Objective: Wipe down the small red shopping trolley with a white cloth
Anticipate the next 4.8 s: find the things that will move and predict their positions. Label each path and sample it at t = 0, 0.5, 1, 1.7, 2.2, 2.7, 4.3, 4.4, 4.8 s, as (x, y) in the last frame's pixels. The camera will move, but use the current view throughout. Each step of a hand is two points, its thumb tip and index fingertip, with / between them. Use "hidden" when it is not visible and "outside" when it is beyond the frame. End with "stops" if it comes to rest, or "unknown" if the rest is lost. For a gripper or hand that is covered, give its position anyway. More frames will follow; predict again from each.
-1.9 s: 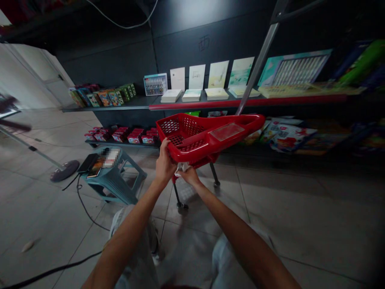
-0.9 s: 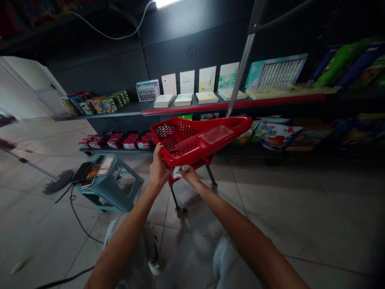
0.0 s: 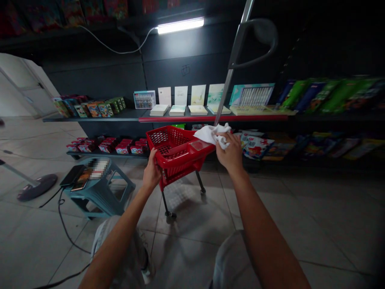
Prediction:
small red shopping trolley: (179, 156) (174, 157) (171, 159) (176, 161) (179, 162) (180, 161) (178, 156) stops
white cloth: (214, 134) (200, 140) (206, 145) (201, 153) (214, 157) (211, 134) hidden (162, 130) (171, 149)
left hand: (162, 166)/(156, 149) (151, 165)/(143, 149) (146, 165)/(143, 152) (174, 182)/(176, 164) (167, 173)/(169, 159) (163, 165)/(160, 153) (158, 156)/(157, 153) (156, 156)/(155, 152) (148, 155)/(148, 151)
right hand: (217, 141)/(214, 137) (203, 140)/(203, 139) (212, 149)/(209, 144) (204, 158)/(204, 154) (214, 159)/(215, 154) (210, 139)/(208, 129) unknown

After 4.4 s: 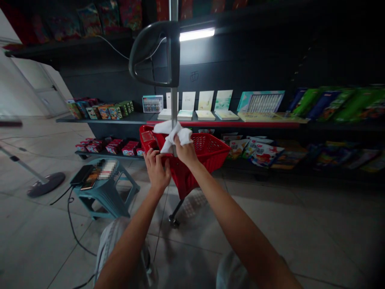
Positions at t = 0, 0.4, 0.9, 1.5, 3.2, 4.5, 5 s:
white cloth: (173, 134) (180, 153) (215, 154) (216, 158) (182, 164) (211, 154) hidden
left hand: (167, 160)/(166, 156) (158, 159)/(158, 154) (146, 154)/(144, 149) (159, 157)/(146, 148) (168, 155)/(159, 147) stops
right hand: (172, 144)/(170, 143) (185, 163)/(182, 152) (219, 163)/(218, 153) (218, 160)/(220, 155) (174, 171)/(180, 160) (214, 162)/(213, 155) unknown

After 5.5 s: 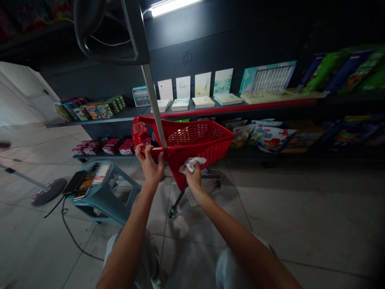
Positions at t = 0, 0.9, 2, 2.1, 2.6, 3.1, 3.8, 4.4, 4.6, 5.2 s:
small red shopping trolley: (188, 151) (189, 153) (187, 154) (188, 154) (185, 153) (186, 154) (183, 156) (179, 160) (176, 160) (170, 157)
white cloth: hidden (189, 167) (211, 167) (213, 167) (182, 171) (164, 185) (192, 173) (203, 157) (199, 156) (188, 164)
left hand: (161, 152)/(154, 147) (157, 154)/(148, 148) (151, 157)/(163, 154) (151, 156)/(164, 154) (151, 156)/(166, 155) (154, 156)/(164, 157) (148, 155)/(159, 156) (141, 158)/(152, 159) (137, 158)/(147, 159) (170, 170)/(152, 166)

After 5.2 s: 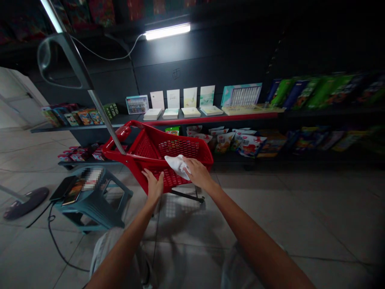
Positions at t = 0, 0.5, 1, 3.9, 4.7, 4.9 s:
white cloth: (177, 165) (174, 173) (185, 179) (192, 195) (200, 179) (206, 163)
left hand: (161, 171)/(145, 168) (158, 166)/(144, 167) (151, 163)/(140, 164) (177, 175)/(165, 165) (174, 176)/(164, 165) (172, 177)/(163, 165)
right hand: (184, 168)/(181, 158) (182, 175)/(178, 166) (194, 181)/(188, 173) (183, 194)/(186, 191) (197, 181)/(197, 178) (211, 169)/(210, 165)

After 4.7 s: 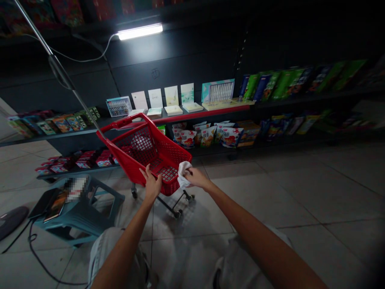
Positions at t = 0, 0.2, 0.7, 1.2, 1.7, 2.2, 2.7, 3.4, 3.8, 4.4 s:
small red shopping trolley: (151, 157) (151, 157) (150, 159) (151, 160) (157, 157) (159, 157) (158, 157) (159, 160) (160, 162) (162, 167)
white cloth: (184, 173) (189, 158) (181, 161) (179, 168) (176, 176) (189, 172) (185, 168) (178, 164) (178, 163) (180, 156)
left hand: (160, 174)/(150, 165) (158, 176)/(149, 165) (153, 178)/(145, 166) (146, 176)/(142, 162) (157, 178)/(160, 172) (170, 184)/(166, 184) (169, 185)/(165, 184) (169, 187)/(165, 187) (170, 191)/(166, 191) (171, 199)/(166, 201)
right hand: (182, 176)/(182, 173) (193, 163)/(193, 159) (188, 163)/(187, 157) (188, 169)/(182, 162) (185, 175)/(180, 169) (186, 177)/(186, 172) unknown

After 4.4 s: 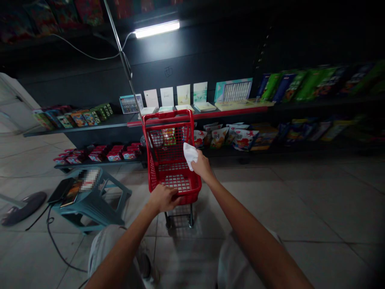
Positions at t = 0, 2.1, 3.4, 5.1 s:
small red shopping trolley: (172, 165) (175, 169) (177, 171) (178, 178)
white cloth: (190, 155) (193, 155) (190, 132) (170, 151)
left hand: (180, 198)/(174, 199) (157, 158)/(152, 146) (156, 161)/(152, 150) (156, 168)/(154, 157)
right hand: (194, 161)/(194, 151) (195, 163)/(199, 153) (193, 135)/(192, 123) (177, 153)/(174, 150)

